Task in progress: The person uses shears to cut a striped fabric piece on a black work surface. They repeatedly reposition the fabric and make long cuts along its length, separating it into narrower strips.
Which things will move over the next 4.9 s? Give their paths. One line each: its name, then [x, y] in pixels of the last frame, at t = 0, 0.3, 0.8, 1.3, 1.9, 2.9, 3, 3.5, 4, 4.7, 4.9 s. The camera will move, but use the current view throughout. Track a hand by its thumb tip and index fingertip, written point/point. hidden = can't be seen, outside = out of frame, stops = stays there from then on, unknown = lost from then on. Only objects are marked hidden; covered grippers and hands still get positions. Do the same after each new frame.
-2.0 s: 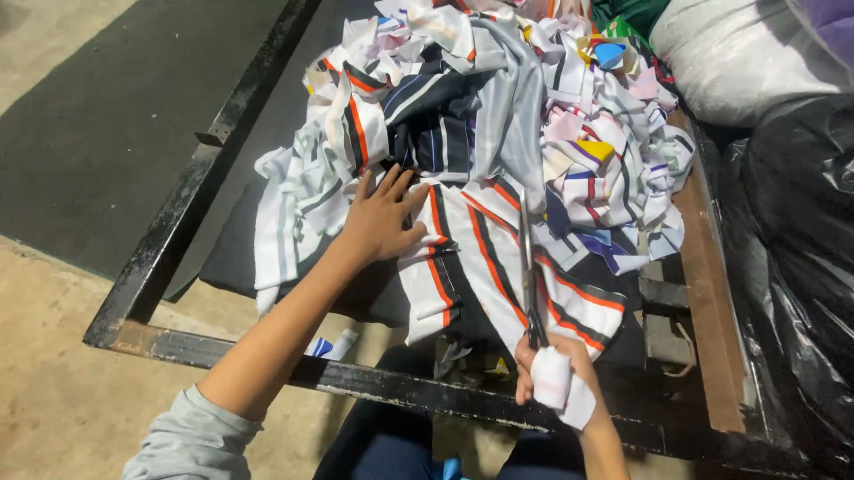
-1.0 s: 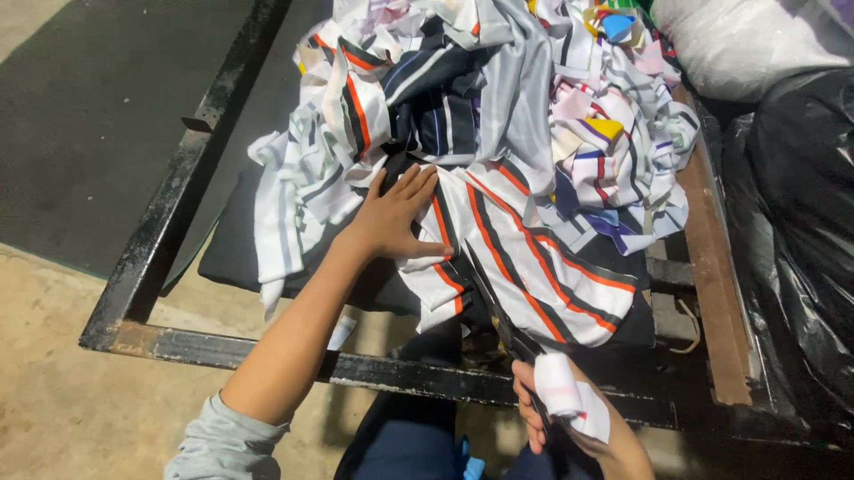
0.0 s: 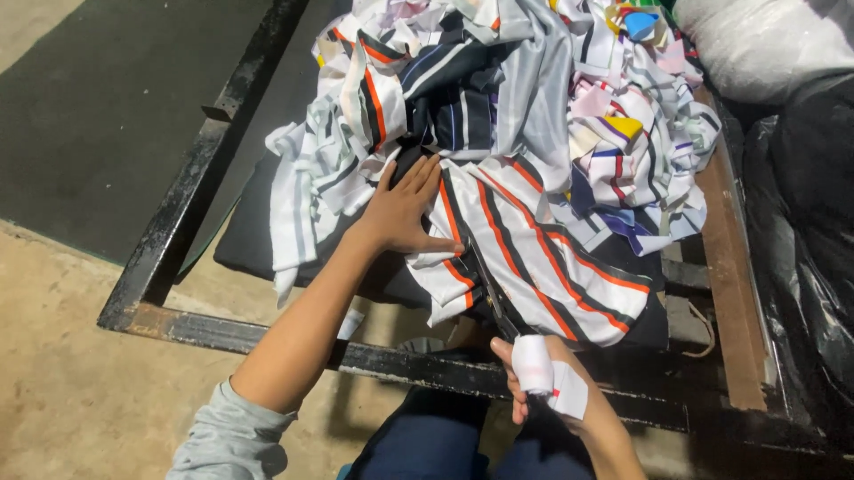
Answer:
black metal shears with cloth-wrapped handle: [492, 296] [492, 293] [493, 296] [491, 296] [487, 290] [482, 286] [481, 286] [479, 279] [474, 274] [469, 260] [467, 259]
right hand: [487, 346]/[520, 383] [489, 345]/[515, 383] [486, 346]/[516, 381] [483, 350]/[517, 388] [480, 347]/[513, 386] [476, 332]/[503, 369] [475, 334]/[505, 370] [471, 326]/[499, 367] [464, 320]/[488, 359] [464, 308]/[457, 315] [462, 307]/[453, 318]

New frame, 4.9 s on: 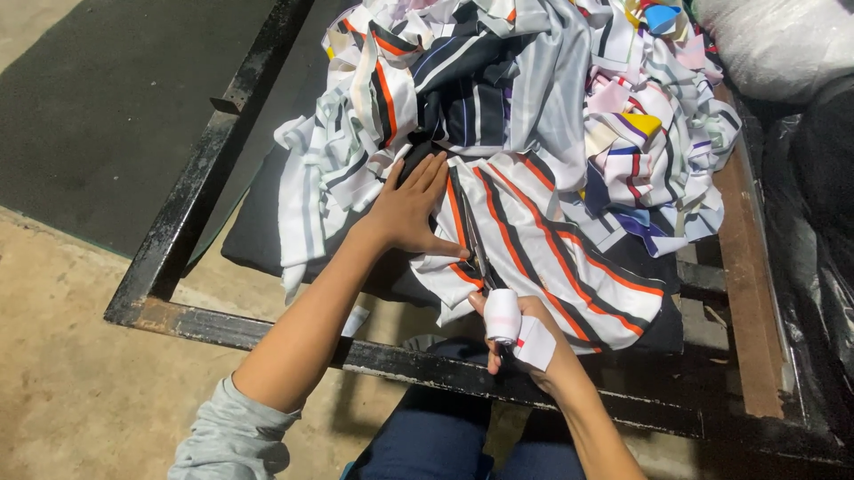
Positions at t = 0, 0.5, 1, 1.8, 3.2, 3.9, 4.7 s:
black metal shears with cloth-wrapped handle: [479, 256] [477, 248] [476, 243] [471, 229] [567, 291] [532, 315] [504, 282]
large white fabric with orange and black stripes: [550, 257] [549, 256] [550, 257] [552, 255] [540, 240] [572, 268] [572, 269]
left hand: [467, 256]/[448, 160] [474, 257]/[449, 166] [474, 257]/[448, 165] [471, 257]/[447, 166] [466, 222]/[480, 189] [454, 207]/[445, 202] [458, 231]/[463, 220]
right hand: [474, 306]/[464, 317] [468, 297]/[478, 322] [457, 285]/[476, 322] [451, 258]/[473, 300] [578, 320]/[571, 357] [567, 383]/[549, 394] [503, 321]/[512, 349]

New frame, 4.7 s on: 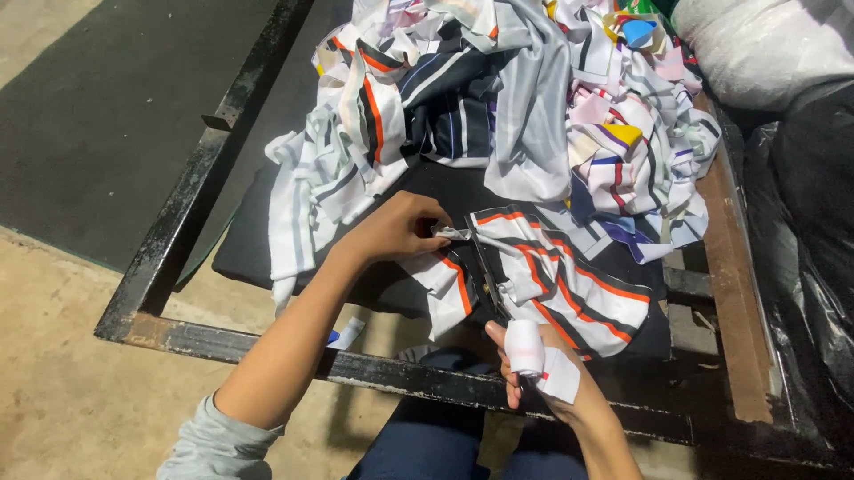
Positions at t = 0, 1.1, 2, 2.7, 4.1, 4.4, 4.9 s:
black metal shears with cloth-wrapped handle: [492, 291] [651, 286] [642, 293] [631, 293] [631, 270] [656, 252] [650, 264]
large white fabric with orange and black stripes: [560, 277] [552, 281] [540, 265] [497, 238] [472, 256] [472, 256] [471, 271]
small white fabric strip with orange and black stripe: [443, 283] [458, 285] [503, 70] stops
left hand: [446, 242]/[451, 230] [434, 257]/[442, 249] [508, 239]/[499, 178] [532, 320]/[534, 236] [582, 299]/[577, 296] [556, 291]/[572, 269] [434, 245]/[429, 234]
right hand: [492, 330]/[501, 358] [650, 356]/[615, 360] [597, 334]/[599, 373] [589, 335]/[601, 377] [585, 313]/[599, 318] [617, 274]/[628, 268] [499, 235]/[502, 237]

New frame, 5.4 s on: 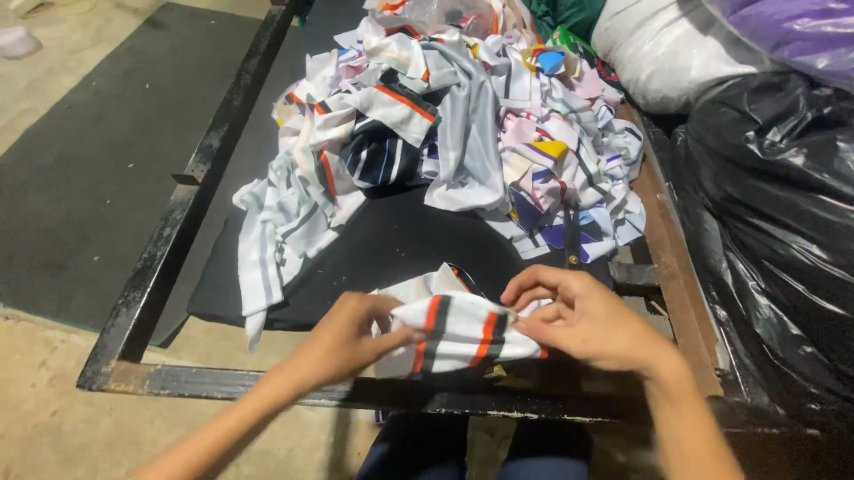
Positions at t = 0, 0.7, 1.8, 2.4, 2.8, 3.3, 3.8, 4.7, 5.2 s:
black metal shears with cloth-wrapped handle: [572, 253] [572, 253] [572, 253] [572, 253] [572, 253] [584, 279] [574, 296] [576, 294] [481, 369]
large white fabric with orange and black stripes: [460, 327] [456, 137] [438, 181] [445, 184] [445, 184] [445, 184] [445, 184] [452, 183] [458, 188]
left hand: [426, 338]/[420, 321] [471, 219]/[462, 174] [403, 286]/[398, 251] [405, 290]/[401, 250] [546, 334]/[547, 310] [557, 280]/[558, 288] [606, 344]/[623, 350] [522, 283]/[532, 257] [422, 297]/[412, 304]
right hand: [517, 322]/[504, 301] [493, 226]/[500, 221] [481, 294]/[503, 286] [546, 293]/[554, 298] [575, 330]/[571, 330] [574, 317]/[571, 327] [574, 375]/[567, 381] [570, 358]/[550, 356] [504, 425]/[491, 451]

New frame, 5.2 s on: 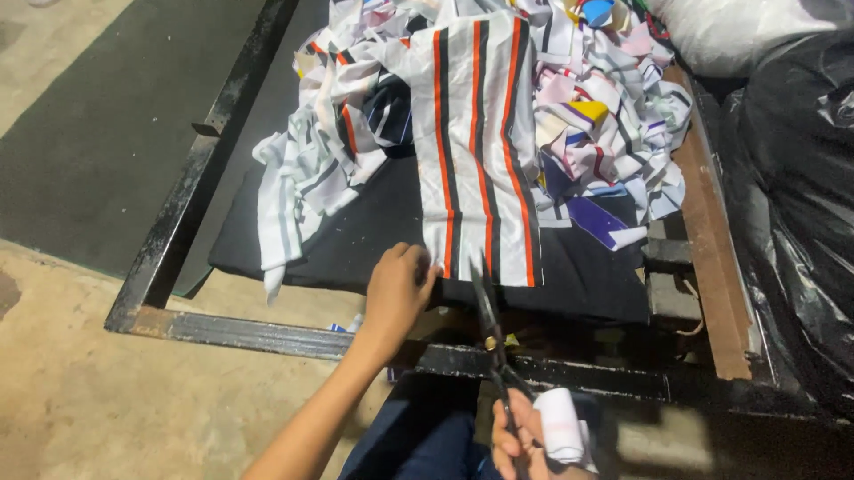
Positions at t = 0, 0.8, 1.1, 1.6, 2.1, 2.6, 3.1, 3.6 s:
black metal shears with cloth-wrapped handle: [492, 341] [459, 367] [459, 366] [460, 362] [463, 358] [466, 370] [542, 404] [486, 383]
left hand: [435, 267]/[424, 274] [432, 276]/[426, 268] [436, 278]/[425, 266] [436, 277]/[423, 265] [437, 276]/[423, 263] [436, 279]/[429, 249] [468, 300]/[478, 267] [449, 299]/[447, 296]
right hand: [512, 397]/[498, 421] [455, 412]/[459, 447] [456, 408]/[465, 448] [461, 411]/[465, 446] [466, 408]/[468, 446] [473, 424]/[471, 461] [556, 469]/outside [496, 438]/[509, 465]

